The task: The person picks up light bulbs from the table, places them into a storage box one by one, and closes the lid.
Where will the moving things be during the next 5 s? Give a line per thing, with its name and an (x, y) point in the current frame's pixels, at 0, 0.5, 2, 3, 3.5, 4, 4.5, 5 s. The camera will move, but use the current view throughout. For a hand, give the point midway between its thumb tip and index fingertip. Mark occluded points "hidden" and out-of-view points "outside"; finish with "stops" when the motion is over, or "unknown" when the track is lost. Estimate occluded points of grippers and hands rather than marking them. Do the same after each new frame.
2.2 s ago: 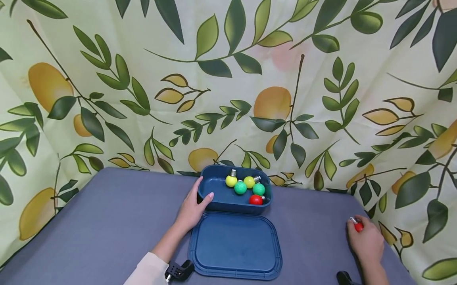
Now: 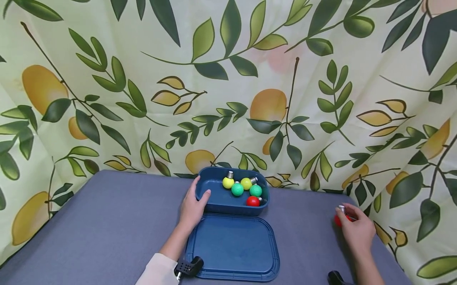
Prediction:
red light bulb: (341, 219) (318, 206) (251, 181) (242, 195) (243, 198) stops
right hand: (345, 208) (326, 197) (255, 173) (243, 189) (243, 192) (247, 192) (250, 191) (260, 184)

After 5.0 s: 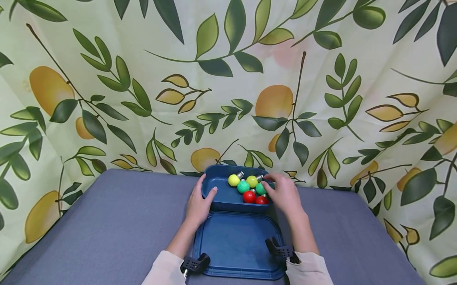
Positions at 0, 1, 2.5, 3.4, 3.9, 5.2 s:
blue storage box lid: (239, 244) (239, 244) (239, 244) (241, 230) (241, 227) (247, 169)
left hand: (212, 182) (198, 198) (205, 244) (201, 223) (197, 213) (192, 156)
right hand: (266, 182) (291, 206) (278, 251) (284, 232) (288, 224) (314, 169)

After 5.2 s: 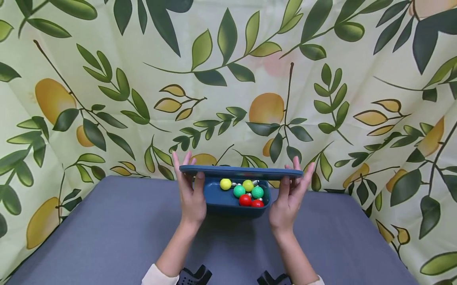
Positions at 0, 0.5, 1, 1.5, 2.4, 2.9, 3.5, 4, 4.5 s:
blue storage box lid: (241, 172) (238, 165) (245, 160) (246, 161) (241, 164) (238, 171) (235, 181) (234, 189) (234, 191)
left hand: (188, 160) (189, 161) (195, 161) (208, 166) (205, 166) (209, 169) (211, 181) (212, 188) (211, 189)
right hand: (304, 170) (293, 172) (288, 170) (287, 168) (283, 167) (271, 172) (264, 182) (262, 189) (261, 190)

